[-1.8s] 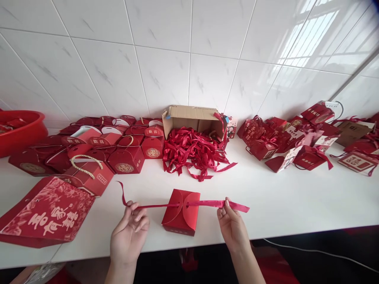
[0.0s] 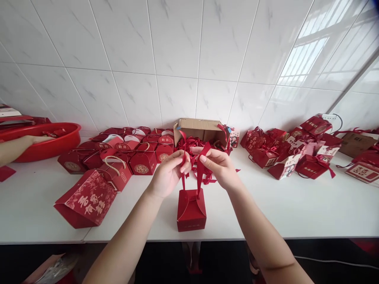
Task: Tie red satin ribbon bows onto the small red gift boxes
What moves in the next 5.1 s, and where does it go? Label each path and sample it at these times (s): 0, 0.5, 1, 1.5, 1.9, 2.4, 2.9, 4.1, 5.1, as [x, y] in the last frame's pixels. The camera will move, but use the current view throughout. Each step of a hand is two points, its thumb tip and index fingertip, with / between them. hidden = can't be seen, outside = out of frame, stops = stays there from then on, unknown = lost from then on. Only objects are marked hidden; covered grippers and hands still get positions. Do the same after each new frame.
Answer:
small square red gift box: [191, 210] [192, 210] [190, 211] [194, 210] [194, 208] [194, 208] [194, 208] [196, 199] [200, 192]
long red satin ribbon: [200, 172] [204, 173] [208, 171] [212, 170] [203, 162] [195, 177] [197, 170] [194, 200] [202, 198]
left hand: [186, 156]/[188, 163] [179, 154]/[179, 152] [185, 158]/[180, 156] [185, 151]/[181, 152] [198, 165]/[196, 170] [191, 171]/[191, 163] [181, 172]/[179, 163] [187, 200]/[179, 195] [189, 195]/[181, 183]
right hand: [201, 156]/[199, 163] [206, 156]/[208, 165] [212, 154]/[215, 162] [217, 151]/[218, 163] [205, 159]/[202, 162] [200, 175]/[194, 177] [218, 171]/[210, 168] [206, 198]/[205, 185] [221, 198]/[218, 206]

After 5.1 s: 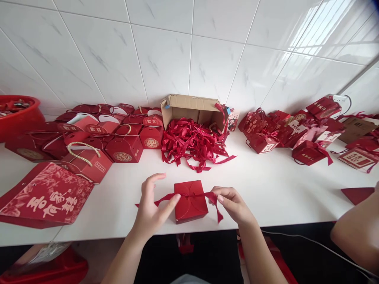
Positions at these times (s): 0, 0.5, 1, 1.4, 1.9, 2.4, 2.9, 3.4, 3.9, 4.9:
small square red gift box: [190, 201] [190, 201] [190, 201] [190, 201] [181, 212] [179, 214] [179, 212] [176, 212] [174, 217] [170, 218]
long red satin ribbon: [192, 196] [196, 191] [191, 192] [186, 191] [185, 189] [184, 193] [185, 193] [188, 190] [182, 211] [181, 214]
left hand: [177, 193]/[167, 178] [193, 188]/[186, 170] [175, 192]/[172, 194] [170, 193]/[174, 196] [187, 187]/[182, 183] [180, 199]/[180, 199] [178, 195]/[182, 196] [180, 198]/[183, 195] [176, 196]/[179, 200] [177, 195]/[175, 200]
right hand: [215, 196]/[211, 204] [199, 198]/[196, 186] [195, 195]/[191, 196] [189, 192]/[185, 195] [188, 192]/[184, 204] [187, 192]/[189, 190] [186, 197]/[184, 202] [186, 198]/[181, 200] [195, 209]/[192, 201] [192, 204]/[178, 214]

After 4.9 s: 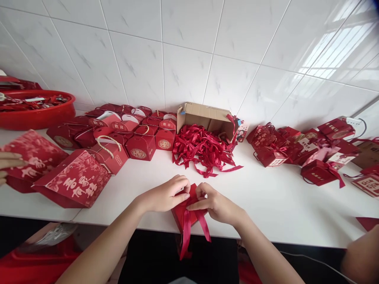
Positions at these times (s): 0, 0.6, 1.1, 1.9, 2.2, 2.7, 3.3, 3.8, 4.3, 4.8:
small square red gift box: [187, 208] [186, 209] [189, 209] [190, 208] [191, 209] [194, 210] [197, 212] [196, 215] [193, 216] [192, 211]
long red satin ribbon: [189, 211] [190, 212] [192, 210] [194, 202] [194, 202] [194, 203] [199, 204] [196, 208] [192, 209] [193, 207]
left hand: [188, 193]/[185, 197] [190, 198]/[187, 203] [193, 197]/[184, 198] [195, 204]/[188, 200] [197, 197]/[190, 198] [198, 201]/[187, 201] [201, 200]/[191, 203] [197, 191]/[191, 207] [196, 188]/[190, 202] [178, 186]/[187, 177]
right hand: [200, 204]/[186, 211] [200, 202]/[187, 210] [201, 202]/[188, 214] [206, 191]/[207, 186] [205, 195]/[209, 200] [206, 189]/[205, 195] [215, 186]/[210, 191] [197, 205]/[197, 205] [196, 207]/[199, 210] [221, 192]/[209, 189]

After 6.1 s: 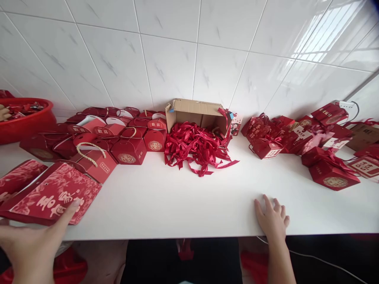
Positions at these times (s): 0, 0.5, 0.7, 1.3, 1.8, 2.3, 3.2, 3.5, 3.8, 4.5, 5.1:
red floral gift box with lettering: hidden hidden hidden [128, 195] [156, 200] [158, 198] [162, 192] [162, 192] [162, 192] [164, 194] [168, 201]
red floral gift box with lettering: [21, 178] [73, 177] [86, 176] [119, 175] [133, 166] stops
short red ribbon strap: hidden hidden hidden hidden hidden [206, 153] [214, 189] [220, 227] [220, 240] [185, 239] [167, 193]
right hand: [257, 200]/[264, 196] [212, 192]/[213, 183] [198, 195]/[199, 184] [194, 195]/[191, 187] [184, 163]/[185, 159] [212, 154]/[207, 152] [228, 184]/[224, 185] [225, 204]/[221, 210] [216, 214]/[214, 220] [189, 214]/[186, 223] [174, 195]/[167, 198]

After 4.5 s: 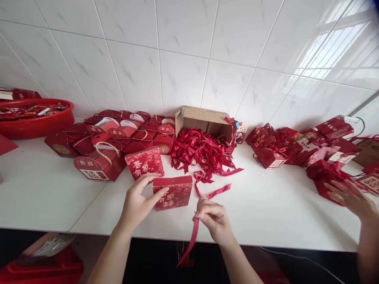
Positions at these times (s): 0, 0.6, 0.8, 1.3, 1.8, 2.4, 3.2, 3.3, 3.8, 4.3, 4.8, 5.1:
red floral gift box with lettering: [173, 193] [177, 200] [175, 201] [176, 203] [181, 205] [176, 223] [186, 219] [186, 219] [186, 220] [186, 219] [184, 234] [184, 235]
short red ribbon strap: [193, 237] [176, 193] [174, 193] [181, 193] [176, 205] [171, 205] [170, 221] [170, 221] [169, 225] [171, 231] [171, 233] [170, 237]
left hand: [165, 187]/[160, 179] [169, 188]/[171, 189] [170, 190]/[173, 190] [172, 202]/[168, 188] [166, 207]/[161, 210] [159, 186]/[149, 186] [182, 210]/[187, 221] [183, 211]/[186, 226] [181, 216]/[190, 219] [180, 227]/[187, 223] [179, 227]/[182, 227] [179, 229]/[182, 231]
right hand: [198, 213]/[194, 221] [182, 195]/[175, 197] [182, 193]/[175, 195] [186, 192]/[186, 189] [191, 194]/[192, 195] [189, 216]/[186, 213] [188, 229]/[184, 224] [188, 229]/[184, 225] [188, 230]/[185, 226] [190, 226]/[189, 220] [187, 228]/[195, 200] [187, 233]/[192, 214]

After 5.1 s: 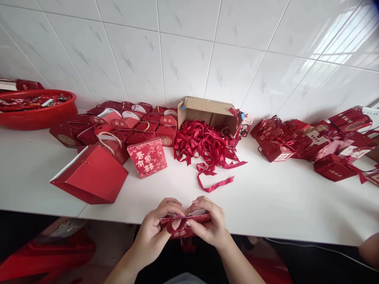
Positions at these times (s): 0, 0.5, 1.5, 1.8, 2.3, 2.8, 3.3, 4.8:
red floral gift box with lettering: [185, 225] [185, 225] [308, 173] [332, 165] stops
red floral gift box with lettering: [147, 158] [147, 158] [147, 158] [147, 158] [147, 158] [147, 158] [147, 158] [193, 190]
short red ribbon strap: hidden hidden hidden hidden [230, 138] [214, 167] [197, 200] [197, 192]
left hand: [180, 219]/[184, 221] [179, 218]/[180, 213] unknown
right hand: [189, 223]/[194, 204] [189, 220]/[195, 218] [290, 170]/[316, 173] [231, 144]/[232, 142] [237, 141]/[234, 140] [217, 168]/[217, 155] [197, 196]/[196, 192] [199, 190]/[198, 189]

